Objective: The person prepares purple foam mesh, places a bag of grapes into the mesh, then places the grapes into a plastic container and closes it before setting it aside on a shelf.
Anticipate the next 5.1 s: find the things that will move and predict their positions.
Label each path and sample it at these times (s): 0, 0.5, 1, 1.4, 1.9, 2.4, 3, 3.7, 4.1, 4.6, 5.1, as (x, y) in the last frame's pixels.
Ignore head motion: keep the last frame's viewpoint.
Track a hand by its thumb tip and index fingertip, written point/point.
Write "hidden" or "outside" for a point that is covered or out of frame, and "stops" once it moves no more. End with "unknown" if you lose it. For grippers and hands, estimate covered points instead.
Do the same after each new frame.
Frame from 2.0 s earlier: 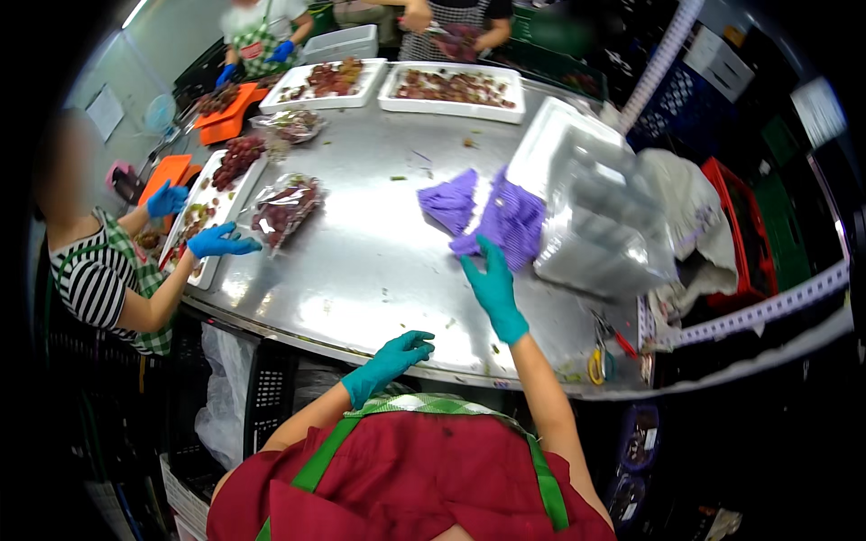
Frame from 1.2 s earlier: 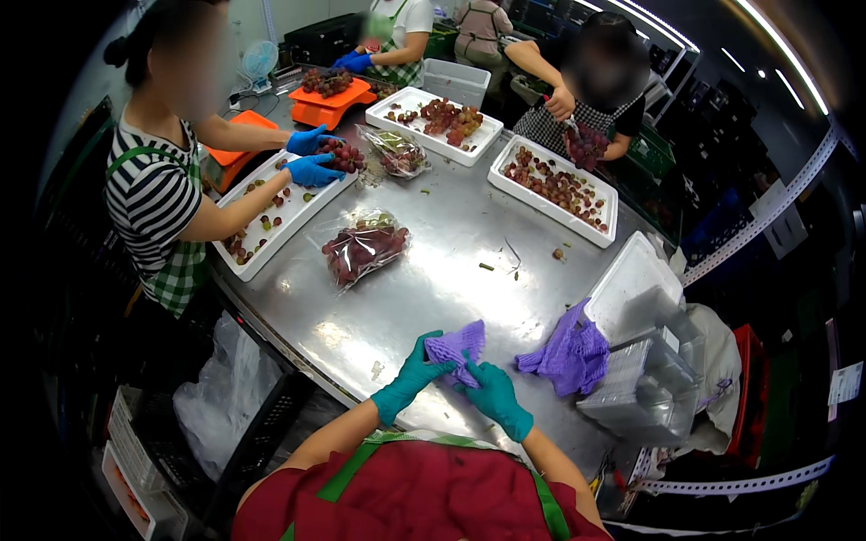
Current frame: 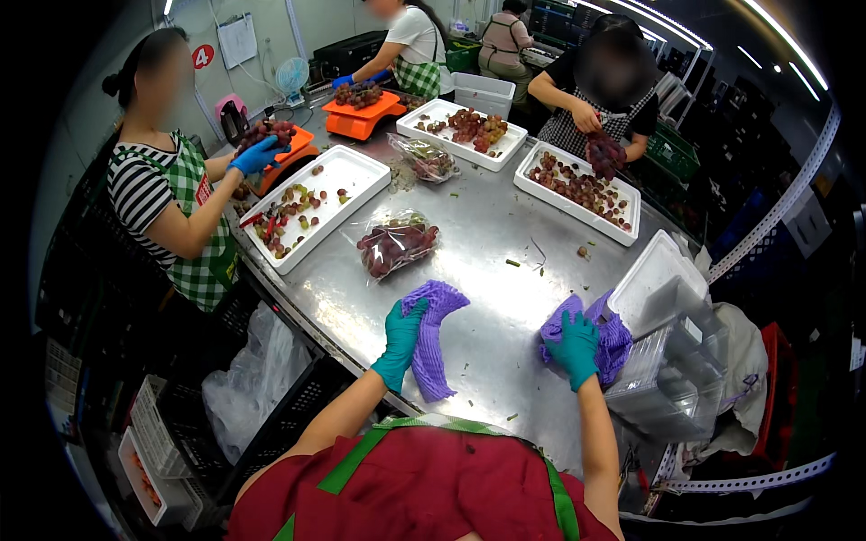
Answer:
purple foam mesh sleeve: (430, 335) (487, 351) (461, 348) (466, 351) (482, 336) (451, 318) (484, 337) (487, 352) (469, 348) (478, 361) (485, 374)
left hand: (424, 302)/(425, 295) (468, 363)/(472, 350) (442, 328)/(452, 322) (446, 337)/(446, 325) (486, 339)/(482, 313) (471, 327)/(482, 302) (475, 347)/(484, 314) (473, 334)/(485, 325) (449, 323)/(460, 317) (470, 329)/(486, 336) (486, 339)/(502, 353)
right hand: (548, 339)/(567, 312) (537, 304)/(527, 302) (490, 357)/(497, 316) (508, 341)/(508, 329) (497, 330)/(494, 316) (465, 338)/(487, 315) (503, 338)/(501, 319) (507, 338)/(504, 323) (488, 349)/(485, 338) (516, 362)/(487, 349) (529, 359)/(490, 344)

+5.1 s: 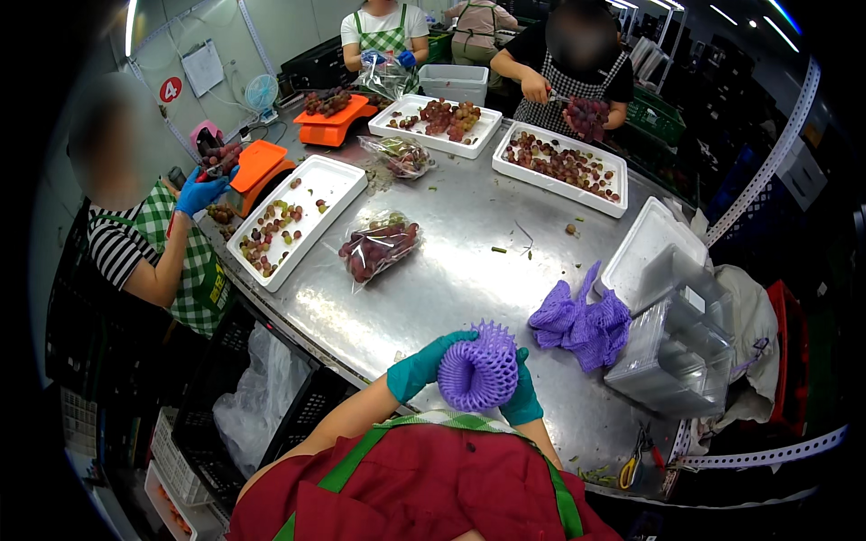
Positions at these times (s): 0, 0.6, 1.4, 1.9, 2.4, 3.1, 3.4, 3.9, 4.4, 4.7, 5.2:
purple foam mesh sleeve: (478, 369) (484, 343) (480, 362) (455, 329) (433, 348) (445, 342) (445, 340) (448, 343) (434, 298) (459, 307) (466, 320)
left hand: (475, 332)/(495, 345) (456, 336)/(461, 324) (470, 350)/(482, 342) unknown
right hand: (520, 350)/(481, 338) (518, 340)/(494, 325) (463, 369)/(457, 351) (442, 342)/(437, 330) (412, 364)/(405, 363) (464, 332)/(468, 328) (474, 320)/(479, 311) (486, 311)/(479, 304) (467, 344)/(461, 329) (469, 345)/(465, 334) (483, 338)/(481, 325)

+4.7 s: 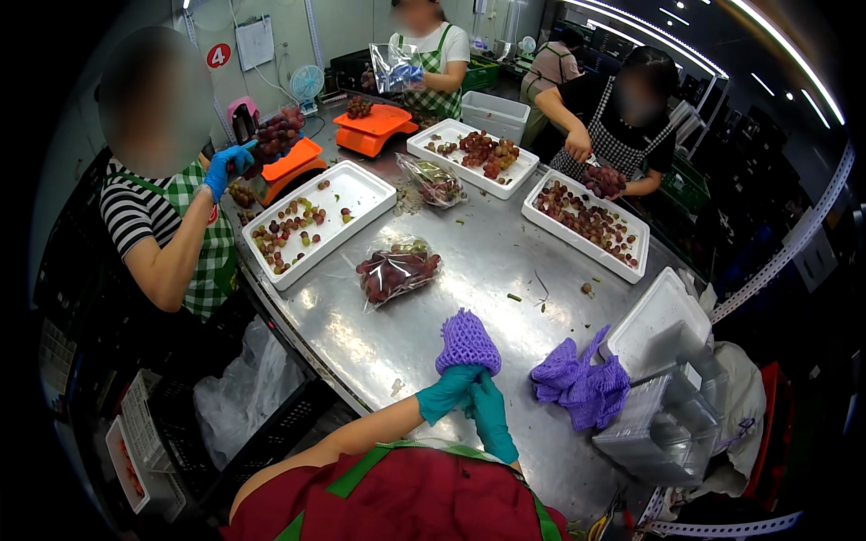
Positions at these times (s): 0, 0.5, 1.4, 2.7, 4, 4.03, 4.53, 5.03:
purple foam mesh sleeve: (467, 345) (472, 359) (483, 361) (401, 276) (463, 364) (463, 362) (456, 379) (460, 368)
clear bag of red grapes: (398, 272) (398, 272) (398, 272) (394, 278) (452, 388) (451, 387) (445, 400) (445, 396)
left hand: (483, 364)/(487, 373) (488, 368)/(495, 365) (461, 374)/(459, 337) (366, 273)/(364, 262) (429, 344)/(434, 354) (428, 345)/(434, 355) (421, 364)/(423, 338) (429, 355)/(435, 358)
right hand: (471, 385)/(469, 372) (485, 380)/(485, 366) (550, 353)/(543, 335) (432, 281)/(434, 271) (498, 380)/(493, 370) (497, 380)/(493, 371) (485, 389)/(481, 380) (491, 388)/(482, 384)

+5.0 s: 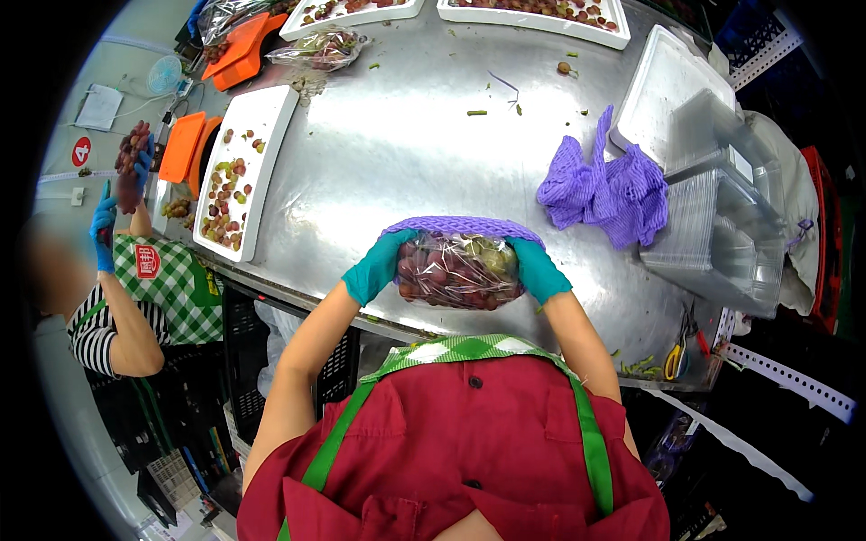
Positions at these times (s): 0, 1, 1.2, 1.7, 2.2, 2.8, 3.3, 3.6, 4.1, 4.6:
purple foam mesh sleeve: (460, 227) (463, 228) (460, 226) (466, 223) (467, 214) (475, 222) (470, 235) (478, 245) (484, 239) (484, 239)
clear bag of red grapes: (457, 269) (460, 270) (458, 268) (463, 275) (479, 269) (486, 276) (474, 279) (475, 295) (481, 291) (481, 291)
clear plastic clamshell container: hidden hidden hidden hidden hidden hidden hidden hidden (749, 235) (731, 210)
left hand: (416, 232)/(426, 229) (356, 226)/(377, 241) (374, 241)/(400, 251) (381, 255)/(422, 253) (414, 263)/(436, 250) (432, 269)/(451, 261) (431, 279)/(426, 258) (420, 285)/(409, 257) (414, 290)/(405, 268) unknown
right hand: (506, 234)/(495, 232) (567, 259)/(542, 266) (554, 246)/(526, 252) (527, 237)/(497, 238) (528, 256)/(500, 249) (528, 249)/(498, 250) (536, 247)/(516, 267) (540, 258)/(542, 263) (715, 262)/(717, 263) (744, 240)/(738, 245)

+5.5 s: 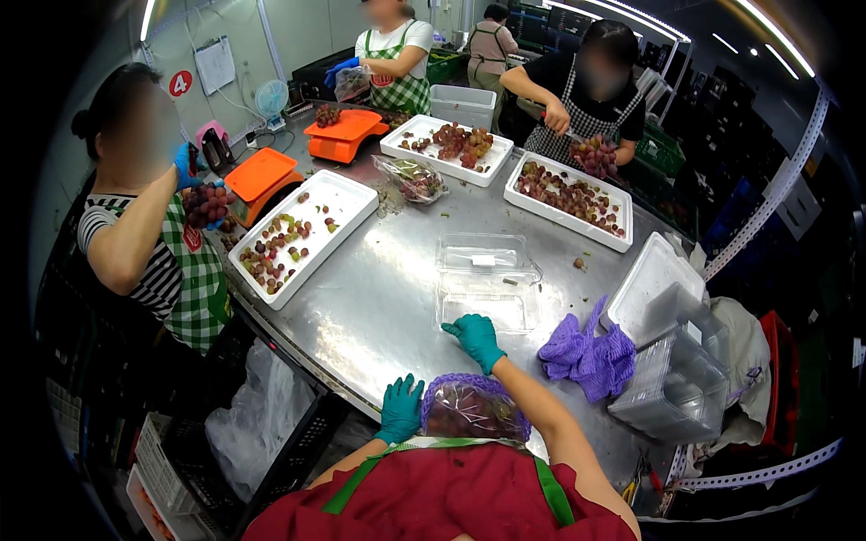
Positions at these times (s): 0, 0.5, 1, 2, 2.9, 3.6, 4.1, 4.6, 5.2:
purple foam mesh sleeve: (474, 383) (474, 383) (475, 382) (481, 334) (473, 362) (477, 351) (477, 351) (477, 351) (478, 360)
clear bag of red grapes: (474, 411) (474, 411) (474, 415) (488, 300) (474, 335) stops
clear plastic clamshell container: (484, 287) (496, 284) (496, 284) (496, 284) (480, 309) (473, 319) (473, 324) (473, 329) (475, 338)
left hand: (421, 403)/(422, 383) (423, 403)/(424, 379) (423, 433)/(427, 381) (458, 316)/(458, 286) (434, 353)/(431, 315) (407, 339)/(402, 326) (397, 341)/(420, 357) (418, 361)/(424, 366) (417, 366)/(421, 368)
right hand: (445, 329)/(456, 329) (559, 400)/(548, 398) (501, 450)/(529, 412) (521, 329)/(531, 294) (513, 354)/(516, 323) (517, 274)/(515, 281) (513, 315)/(527, 294) (527, 350)/(523, 357) (526, 359)/(522, 361)

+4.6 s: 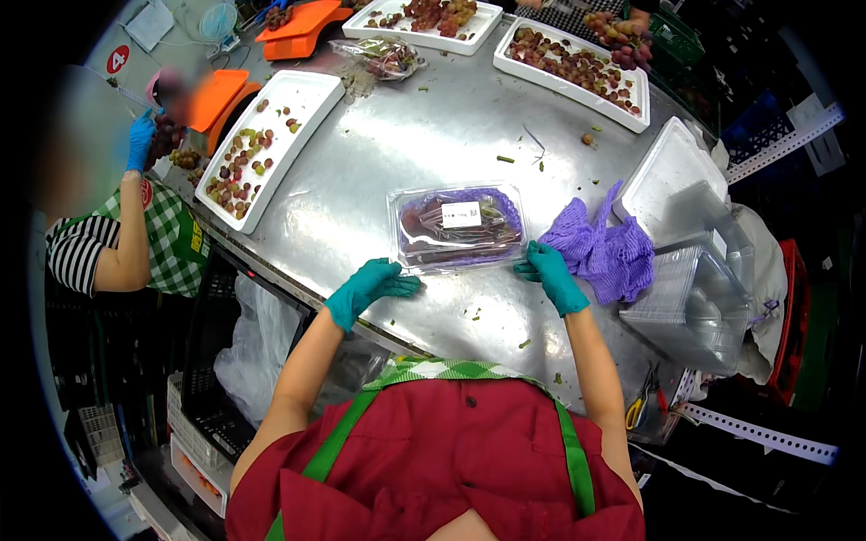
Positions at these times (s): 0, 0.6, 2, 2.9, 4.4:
purple foam mesh sleeve: (464, 252) (468, 261) (623, 505) (611, 478) hidden
clear bag of red grapes: (459, 227) (463, 233) (606, 527) (613, 470) hidden
clear plastic clamshell container: (459, 226) (463, 230) (603, 525) (611, 468) hidden
left hand: (401, 265)/(409, 270) (401, 270)/(406, 272) (579, 466)/(586, 458) (537, 445)/(539, 434) (471, 256)/(465, 235)
right hand: (529, 244)/(525, 252) (528, 253)/(524, 257) outside (603, 488)/(593, 491) (474, 291)/(474, 262)

